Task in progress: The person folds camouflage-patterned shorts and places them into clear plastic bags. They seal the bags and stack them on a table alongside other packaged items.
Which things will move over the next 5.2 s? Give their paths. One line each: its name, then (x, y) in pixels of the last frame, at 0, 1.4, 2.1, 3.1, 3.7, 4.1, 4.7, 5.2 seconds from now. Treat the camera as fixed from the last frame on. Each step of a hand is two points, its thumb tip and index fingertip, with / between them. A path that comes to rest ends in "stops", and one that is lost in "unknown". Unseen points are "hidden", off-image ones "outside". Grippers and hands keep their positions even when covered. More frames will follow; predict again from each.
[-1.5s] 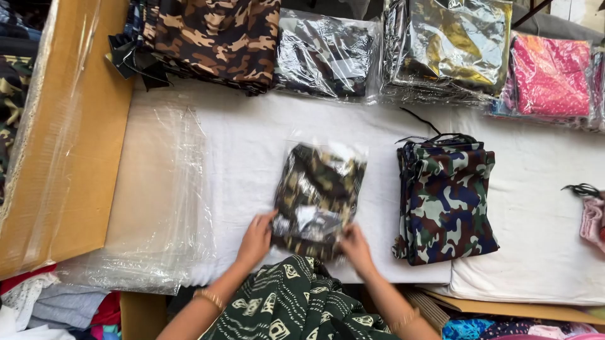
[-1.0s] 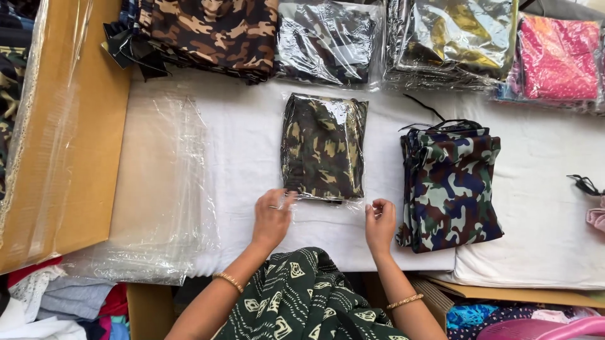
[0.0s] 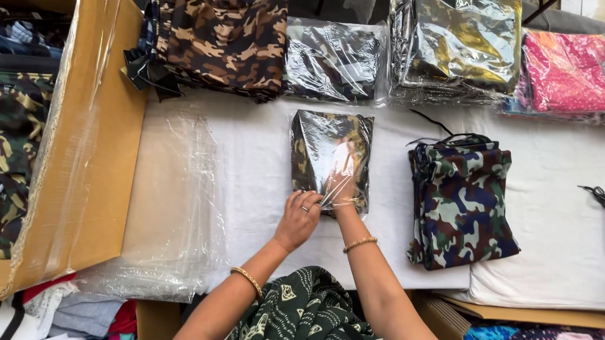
bagged green camouflage shorts: (332, 161) (328, 164) (325, 168) (323, 163) (351, 63) (328, 58) (326, 58) (327, 53)
left hand: (318, 212)/(318, 208) (276, 230)/(293, 214) (294, 213)/(288, 217) (330, 204)/(338, 196) (295, 66)/(300, 58) (294, 60)/(292, 43) (308, 56)/(305, 32) (312, 55)/(303, 31)
right hand: (326, 162)/(345, 143) (384, 237)/(377, 224) (360, 207)/(360, 208) (377, 191)/(371, 190) (380, 82)/(394, 68) (350, 73)/(371, 50) (338, 57)/(349, 37) (337, 54)/(348, 34)

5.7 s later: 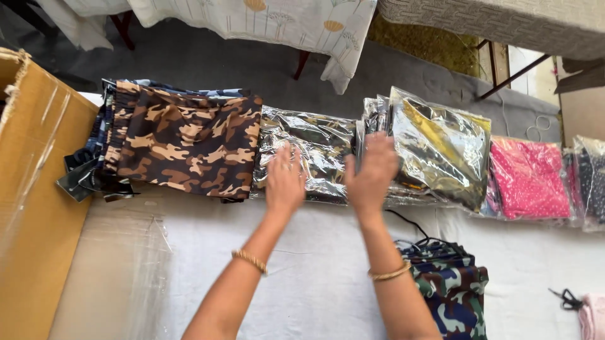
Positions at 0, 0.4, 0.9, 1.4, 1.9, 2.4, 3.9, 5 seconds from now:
bagged green camouflage shorts: (440, 149) (424, 155) (402, 160) (313, 154) (312, 153) (312, 147) (313, 165) (313, 165)
clear plastic bag: hidden hidden hidden hidden hidden hidden (130, 311) (317, 320)
left hand: (306, 168)/(295, 146) (354, 167)/(344, 151) (360, 178)/(359, 147) (273, 168)/(270, 138) (304, 154)/(294, 128) (305, 150)/(295, 123) (154, 312)/(120, 300) outside/(272, 333)
right hand: (348, 156)/(374, 133) (370, 175)/(386, 153) (430, 177)/(439, 165) (340, 170)/(356, 150) (325, 149)/(341, 128) (325, 148)/(345, 128) outside (359, 301)/(358, 296)

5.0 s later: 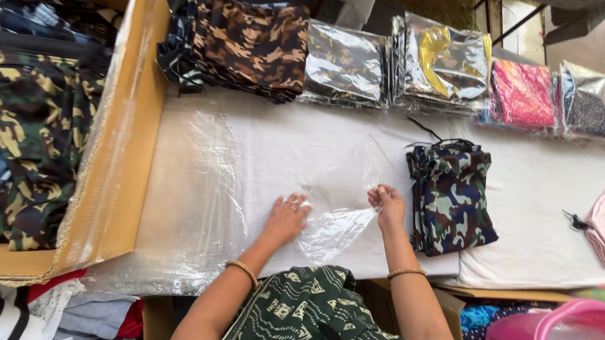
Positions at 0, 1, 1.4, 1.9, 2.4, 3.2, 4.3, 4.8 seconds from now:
clear plastic bag: (348, 200) (308, 195) (279, 197) (225, 190) (206, 189) hidden hidden hidden
stack of clear plastic bags: (189, 198) (189, 198) (192, 196) (176, 192) (161, 185) (184, 196) (194, 202) (194, 202)
clear plastic bag: hidden hidden hidden hidden hidden hidden (244, 195) (317, 199)
left hand: (308, 228)/(312, 209) (255, 216)/(229, 185) (210, 207)/(215, 188) (168, 213)/(177, 177) (148, 216)/(154, 175) (219, 211)/(218, 179) (300, 216)/(305, 209) (308, 239)/(317, 238)
right hand: (381, 188)/(380, 186) (334, 189)/(333, 181) (312, 183)/(310, 176) (259, 171)/(255, 163) (248, 177)/(245, 170) (226, 176)/(234, 160) (345, 177)/(329, 172) (399, 194)/(380, 198)

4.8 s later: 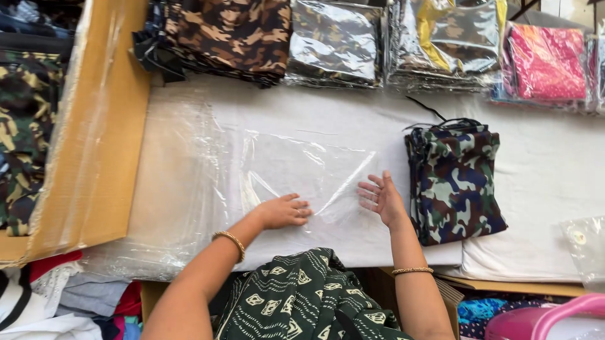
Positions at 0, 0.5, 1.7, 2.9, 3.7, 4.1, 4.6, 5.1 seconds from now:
clear plastic bag: (302, 179) (310, 149) (347, 150) (331, 136) (333, 140) (345, 145) (367, 160) (325, 149)
left hand: (293, 220)/(303, 220) (350, 208)/(348, 180) (321, 165)/(338, 164) (362, 198)/(359, 177) (349, 183)/(359, 174) (374, 213)/(385, 203) (340, 213)/(335, 207) (322, 184)/(320, 158)
right hand: (385, 173)/(369, 177) (347, 197)/(347, 197) (352, 205)/(354, 201) (360, 184)/(358, 184) (362, 190)/(362, 175) (320, 172)/(327, 142) (333, 244)/(321, 224) (464, 217)/(473, 217)

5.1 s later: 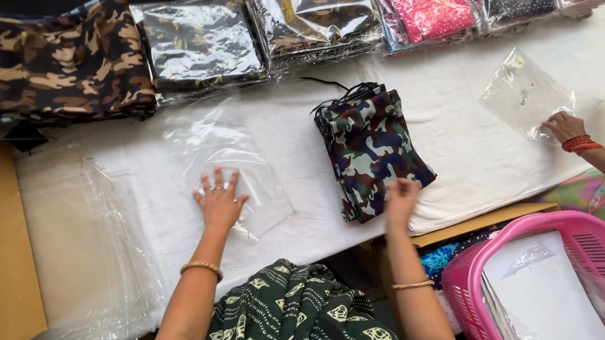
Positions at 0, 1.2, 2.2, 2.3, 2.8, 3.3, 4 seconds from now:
clear plastic bag: (227, 165) (175, 154) stops
blue camouflage shorts: (378, 154) (340, 167) (262, 187) (263, 188) (267, 189) (264, 189) (282, 180)
left hand: (248, 196)/(237, 170) (251, 183)/(251, 175) (226, 214)/(199, 205) (224, 214)/(207, 207) (231, 237)/(223, 248) (220, 223)/(214, 223) (177, 209)/(159, 192)
right hand: (390, 182)/(397, 179) (337, 167)/(340, 142) (282, 180)/(289, 158) (268, 200)/(269, 184) (290, 215)/(290, 219) (225, 244)/(226, 220) (378, 149)/(374, 143)

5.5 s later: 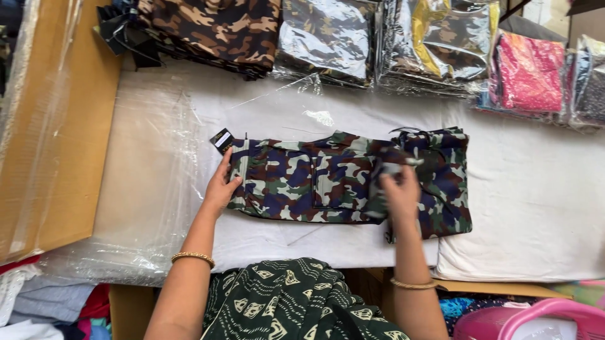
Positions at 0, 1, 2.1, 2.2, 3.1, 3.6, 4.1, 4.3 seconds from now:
clear plastic bag: (281, 113) (281, 113) (281, 113) (281, 113) (283, 149) (284, 147) (284, 151) (297, 148)
blue camouflage shorts: (317, 179) (308, 174) (306, 168) (308, 168) (324, 240) (315, 232) (332, 214) (325, 219)
left hand: (242, 179)/(229, 147) (271, 214)/(245, 192) (318, 247)/(314, 204) (309, 242)/(319, 208) (290, 198)/(295, 182) (281, 197)/(290, 181) (286, 191)/(300, 184) (300, 193)/(307, 183)
right hand: (384, 175)/(390, 167) (355, 149)/(367, 132) (302, 187)/(313, 172) (315, 185)/(319, 174) (356, 262)/(338, 247) (348, 250)/(331, 241) (340, 226)/(336, 217) (329, 226)/(325, 214)

